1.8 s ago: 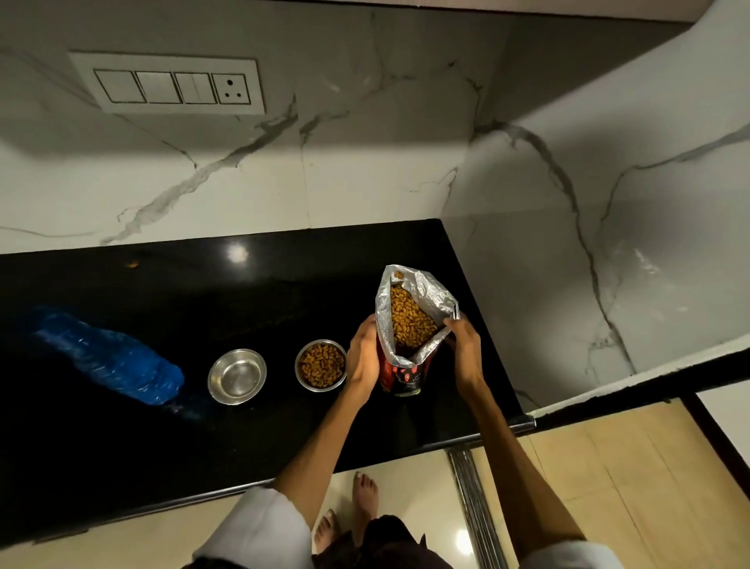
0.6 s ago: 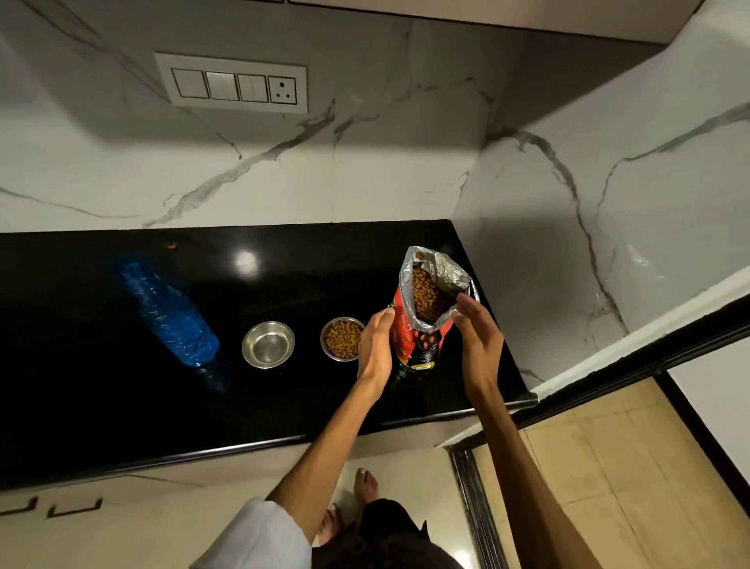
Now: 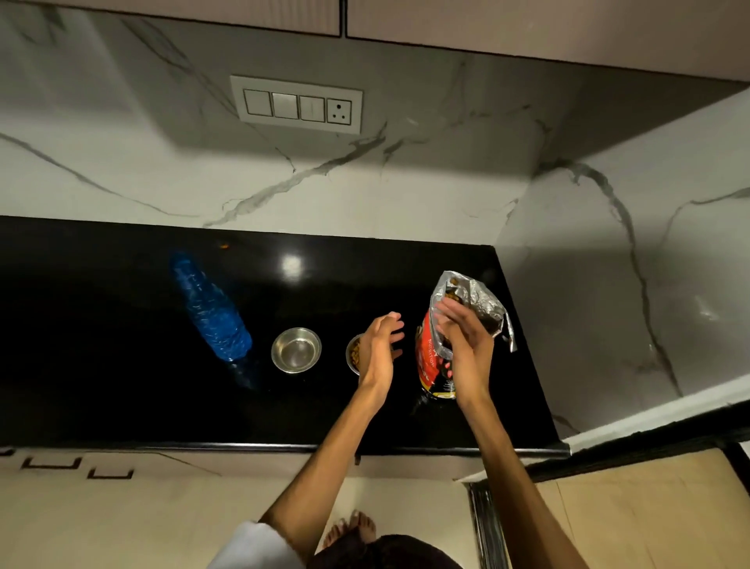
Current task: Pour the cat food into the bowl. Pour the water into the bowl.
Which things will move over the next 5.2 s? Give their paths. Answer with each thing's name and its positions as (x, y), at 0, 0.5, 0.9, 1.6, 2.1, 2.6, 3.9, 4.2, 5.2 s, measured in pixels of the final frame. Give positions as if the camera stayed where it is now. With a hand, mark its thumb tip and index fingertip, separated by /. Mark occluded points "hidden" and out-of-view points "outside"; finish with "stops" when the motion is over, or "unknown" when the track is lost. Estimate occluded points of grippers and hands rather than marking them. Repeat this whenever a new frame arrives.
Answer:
blue plastic water bottle: (214, 311) (214, 311) (214, 311) (214, 311) (214, 311) (214, 311) (220, 306) (231, 302) (300, 329)
left hand: (392, 316)/(401, 314) (348, 313)/(358, 312) (315, 319)/(327, 316) (263, 315)/(280, 315) (210, 334)/(224, 331) (192, 338)/(182, 319) (223, 346)/(208, 311) (234, 347)/(220, 311) (296, 376)/(289, 343)
right hand: (443, 318)/(443, 302) (399, 309)/(395, 292) (376, 311)/(371, 295) (329, 307)/(327, 293) (264, 309)/(268, 293) (200, 325)/(228, 289) (187, 324)/(221, 295) (195, 317)/(231, 284) (271, 342)/(310, 303)

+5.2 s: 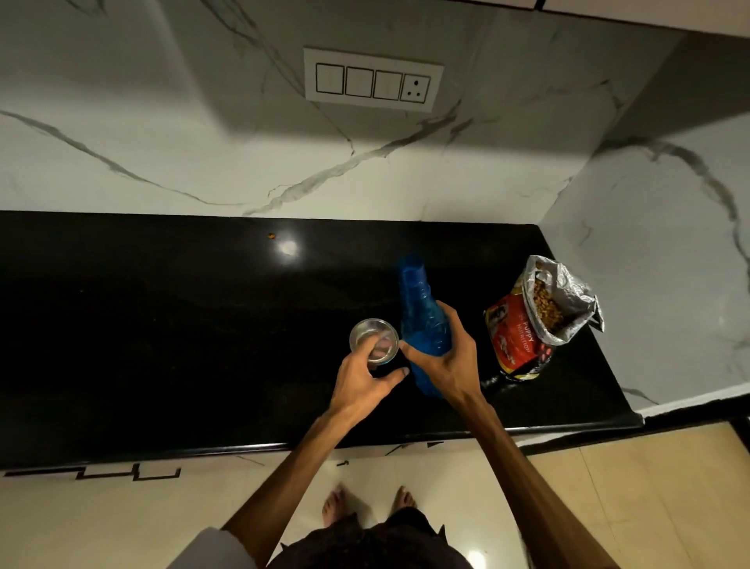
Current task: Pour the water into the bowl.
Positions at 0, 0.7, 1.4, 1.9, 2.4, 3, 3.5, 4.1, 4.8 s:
blue plastic water bottle: (424, 326) (452, 360) (455, 372) stops
left hand: (407, 372)/(393, 339) (345, 382)/(328, 350) (336, 391)/(310, 357) stops
right hand: (400, 341)/(430, 298) (437, 383)/(459, 340) (439, 390)/(455, 347) (440, 389)/(453, 344) stops

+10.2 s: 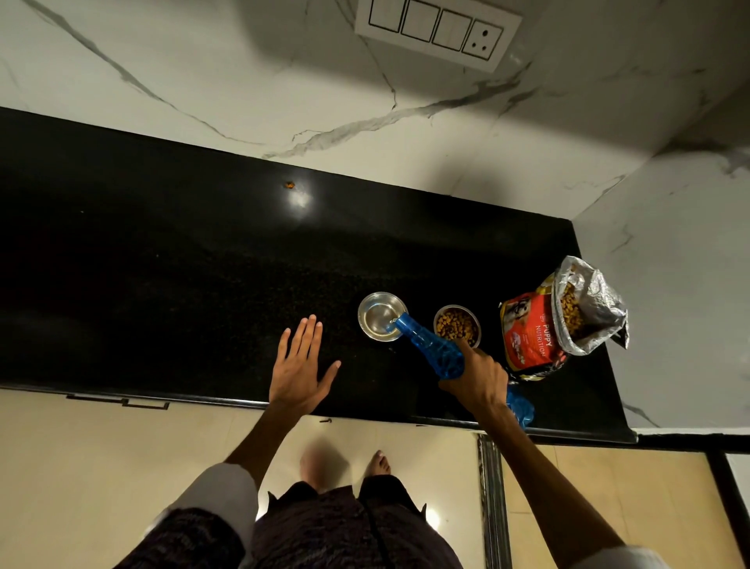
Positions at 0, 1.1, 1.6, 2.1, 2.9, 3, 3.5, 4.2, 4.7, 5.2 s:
blue plastic water bottle: (459, 366) (460, 367) (459, 367) (459, 366) (455, 363) (453, 361) (438, 349) (372, 312) (326, 279) (311, 275)
left hand: (337, 361)/(316, 324) (337, 361)/(316, 324) (337, 362)/(316, 325) (337, 361)/(316, 324) (337, 362)/(316, 325) (337, 362)/(316, 325) (336, 361)/(315, 323) (330, 356)/(310, 323) (322, 340)/(295, 310) (311, 325)/(287, 303)
right hand: (441, 379)/(459, 337) (440, 380)/(459, 338) (441, 378)/(459, 337) (441, 378)/(459, 337) (436, 375)/(457, 333) (435, 373)/(456, 333) (418, 363)/(450, 323) (343, 326)/(380, 287) (297, 289)/(333, 258) (282, 289)/(316, 254)

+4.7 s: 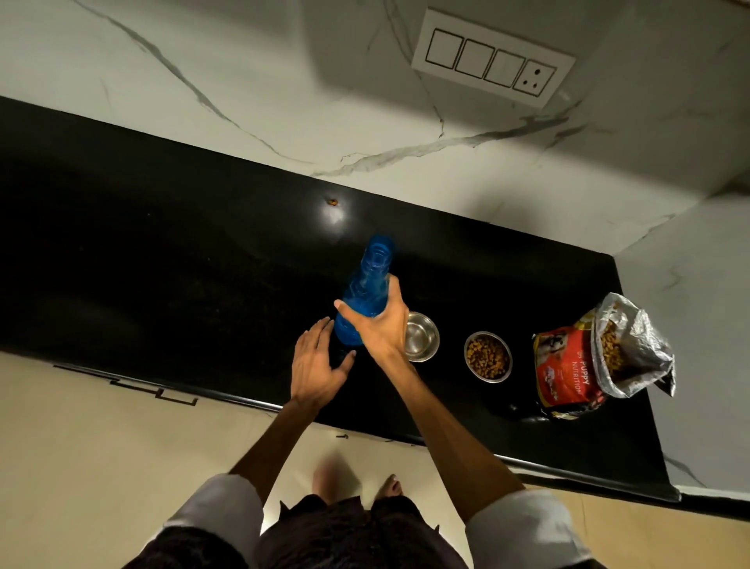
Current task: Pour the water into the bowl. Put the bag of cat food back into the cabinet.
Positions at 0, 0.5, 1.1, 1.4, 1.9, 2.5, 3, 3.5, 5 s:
blue plastic water bottle: (364, 294) (350, 289) (350, 293) (350, 293) (350, 293) (350, 293) (350, 293) (350, 293) hidden
left hand: (353, 353)/(330, 322) (344, 338)/(323, 314) (347, 343)/(327, 324) (368, 349)/(351, 341) (443, 363)/(434, 352) (519, 353)/(511, 340) (600, 315)/(587, 294) (737, 244)/(712, 218) outside
right hand: (336, 301)/(373, 274) (322, 300)/(356, 270) (357, 323)/(386, 292) (404, 331)/(415, 318) (483, 352)/(487, 343) (574, 354)/(579, 347) (648, 329)/(653, 316) outside outside

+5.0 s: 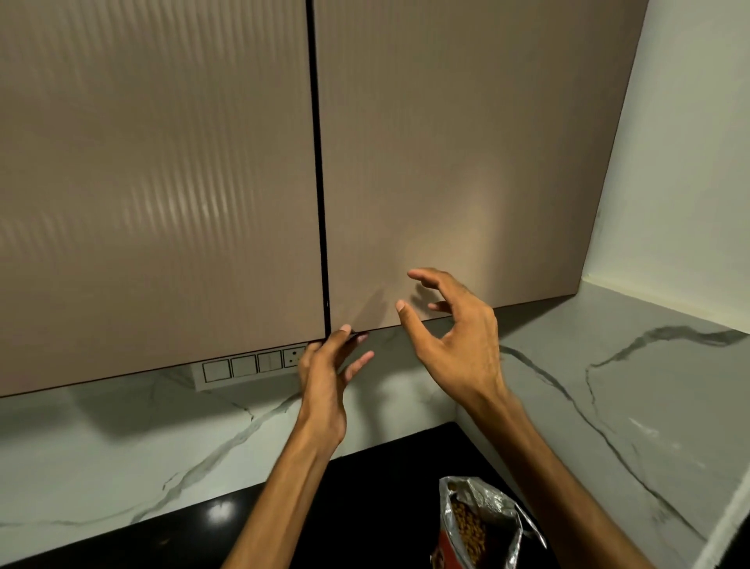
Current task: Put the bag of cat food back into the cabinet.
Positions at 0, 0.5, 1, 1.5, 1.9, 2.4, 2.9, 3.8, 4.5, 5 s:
pinkish-beige cabinet door: (463, 152) (463, 152) (463, 152) (463, 152) (463, 152) (463, 152) (548, 164) (748, 172) outside outside
left hand: (351, 332)/(349, 333) (355, 338)/(350, 333) (354, 357)/(349, 341) (351, 354)/(369, 354) (374, 372)/(385, 375) (405, 389)/(411, 408) (455, 420)/(465, 435) (700, 524)/(672, 436) outside outside
right hand: (402, 300)/(413, 268) (384, 305)/(399, 269) (384, 308)/(400, 271) (361, 310)/(402, 260) (364, 317)/(442, 245) (402, 328)/(469, 248) (467, 355)/(548, 257) (743, 432)/outside outside outside

